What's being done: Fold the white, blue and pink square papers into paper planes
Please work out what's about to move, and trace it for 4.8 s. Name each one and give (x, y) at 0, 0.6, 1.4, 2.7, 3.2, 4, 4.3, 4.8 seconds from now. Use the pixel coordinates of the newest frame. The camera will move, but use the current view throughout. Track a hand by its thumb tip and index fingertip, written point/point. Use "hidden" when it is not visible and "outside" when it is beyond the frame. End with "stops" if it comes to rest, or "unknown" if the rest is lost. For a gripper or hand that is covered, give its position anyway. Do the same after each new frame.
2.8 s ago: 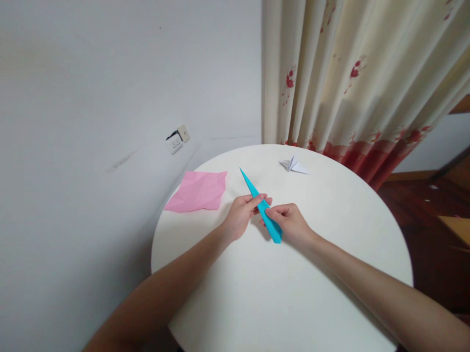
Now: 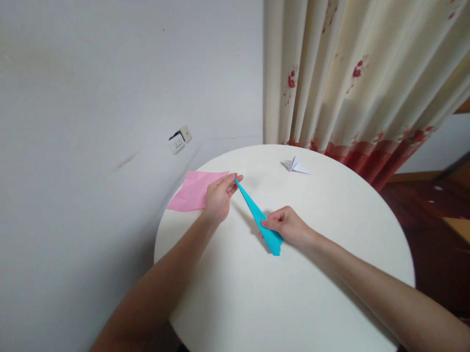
blue paper plane: (261, 222) (265, 219) (276, 219) (281, 195) (287, 201) stops
left hand: (233, 175)/(234, 175) (257, 189)/(260, 194) (257, 203)/(264, 197) (251, 201)/(252, 204) (270, 221)/(275, 213) (273, 207)/(277, 205) (277, 215)/(282, 209) (280, 222)/(286, 215)
right hand: (260, 222)/(263, 233) (263, 219)/(266, 230) (272, 217)/(275, 227) (321, 179)/(318, 184) (307, 187)/(305, 186) (289, 202)/(293, 212) (290, 201)/(289, 206) (292, 203)/(290, 207)

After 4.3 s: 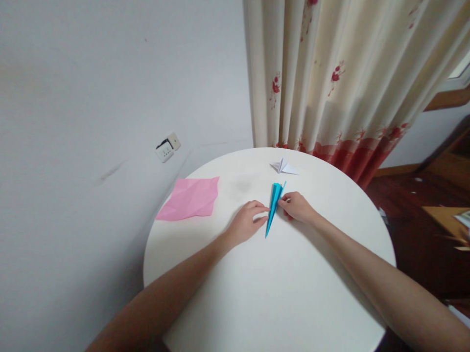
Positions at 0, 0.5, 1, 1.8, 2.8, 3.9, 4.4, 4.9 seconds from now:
blue paper plane: (274, 205) (275, 204) (272, 204) (271, 204) (307, 159) (303, 161) stops
pink square paper: (190, 198) (190, 198) (190, 198) (190, 198) (190, 198) (190, 198) (191, 199) (254, 217)
left hand: (268, 217)/(273, 211) (271, 224)/(277, 216) (263, 210)/(270, 203) (252, 202)/(256, 199) (252, 200)/(255, 196) (252, 201)/(255, 199) (198, 190)/(199, 184) (265, 221)/(266, 202)
right hand: (280, 203)/(280, 208) (282, 205)/(281, 208) (286, 196)/(286, 199) (278, 212)/(277, 215) (315, 165)/(313, 166) (315, 158)/(309, 164) (271, 198)/(272, 210) (287, 185)/(282, 184)

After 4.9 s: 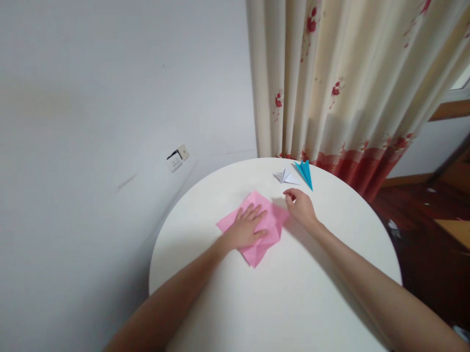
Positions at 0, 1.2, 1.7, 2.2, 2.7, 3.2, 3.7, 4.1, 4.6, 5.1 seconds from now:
pink square paper: (256, 227) (264, 227) (265, 227) (265, 224) (261, 215) (265, 221) (260, 223) (254, 225) (257, 227) (259, 225)
left hand: (266, 231)/(268, 212) (262, 233)/(263, 210) (263, 233)/(264, 209) (262, 230)/(264, 211) (245, 204)/(245, 204) (258, 221)/(263, 209) (263, 227)/(262, 209) (237, 208)/(235, 200) (258, 228)/(254, 214) (256, 226)/(255, 213)
right hand: (289, 196)/(284, 195) (261, 220)/(262, 206) (261, 227)/(264, 206) (265, 229)/(265, 209) (278, 204)/(282, 207) (279, 209)/(279, 198) (264, 222)/(265, 208) (263, 223)/(265, 207) (272, 217)/(271, 202) (272, 211)/(277, 213)

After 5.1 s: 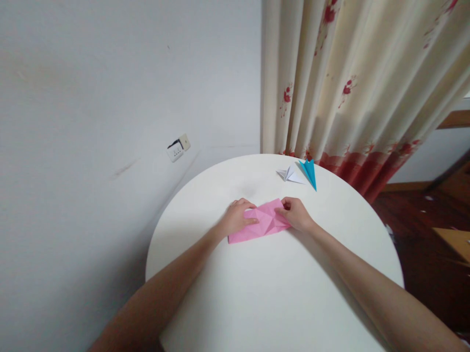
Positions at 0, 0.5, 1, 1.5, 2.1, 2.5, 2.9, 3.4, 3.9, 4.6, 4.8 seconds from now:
pink square paper: (261, 221) (254, 222) (254, 218) (255, 225) (260, 220) (262, 229) (265, 234) (267, 237) (265, 229) (271, 216) (272, 215)
left hand: (257, 222)/(256, 209) (252, 211)/(250, 217) (248, 207)/(250, 210) (251, 207)/(254, 207) (257, 207)/(255, 202) (264, 211)/(264, 214) (266, 214)/(265, 220) (266, 217)/(266, 222) (264, 211)/(263, 216) (259, 205)/(258, 195) (260, 207)/(261, 204)
right hand: (275, 208)/(280, 210) (271, 215)/(274, 216) (280, 203)/(275, 201) (288, 201)/(280, 203) (279, 202)/(280, 193) (267, 209)/(267, 209) (266, 209)/(268, 210) (271, 203)/(273, 207) (292, 185)/(283, 193) (274, 200)/(274, 204) (277, 199)/(279, 195)

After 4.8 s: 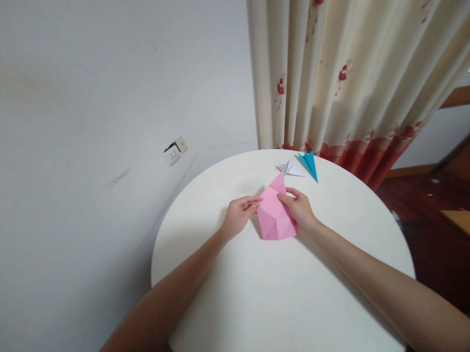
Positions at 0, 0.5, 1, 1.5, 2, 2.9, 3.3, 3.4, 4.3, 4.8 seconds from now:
pink square paper: (274, 211) (275, 210) (271, 205) (265, 225) (263, 234) (251, 216) (265, 236) (266, 238) (258, 223) (247, 201)
left hand: (261, 204)/(262, 201) (258, 206)/(260, 204) (256, 199)/(254, 199) (258, 206)/(256, 206) (265, 215)/(263, 214) (249, 201)/(248, 201) (265, 214)/(264, 217) (268, 216)/(267, 219) (256, 202)/(257, 211) (236, 188)/(238, 195)
right hand: (277, 194)/(280, 190) (276, 197)/(279, 186) (295, 173)/(278, 187) (279, 210)/(275, 213) (268, 219)/(272, 225) (287, 213)/(296, 218) (270, 212)/(280, 221) (265, 223)/(284, 227) (268, 213)/(284, 222) (282, 192)/(285, 204)

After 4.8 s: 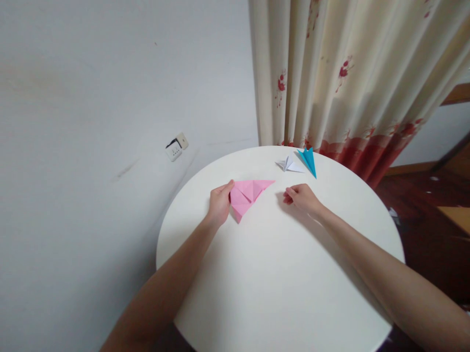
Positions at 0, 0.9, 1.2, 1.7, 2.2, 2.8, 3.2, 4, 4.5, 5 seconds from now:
pink square paper: (247, 195) (262, 198) (268, 190) (275, 188) (266, 197) (265, 198) (266, 200) (276, 197) (268, 204) (269, 205)
left hand: (236, 182)/(239, 189) (253, 190)/(253, 185) (269, 206)/(270, 212) (260, 199)/(254, 182) (266, 208)/(266, 186) (261, 198)/(266, 190) (260, 197)/(264, 186) (269, 209)/(270, 189) (255, 203)/(257, 191) (265, 208)/(272, 202)
right hand: (281, 187)/(283, 198) (267, 194)/(266, 200) (273, 189)/(276, 199) (279, 187)/(281, 193) (262, 199)/(260, 197) (267, 197)/(261, 195) (272, 199)/(263, 193) (270, 200)/(272, 207) (275, 202)/(277, 209) (273, 203)/(276, 211)

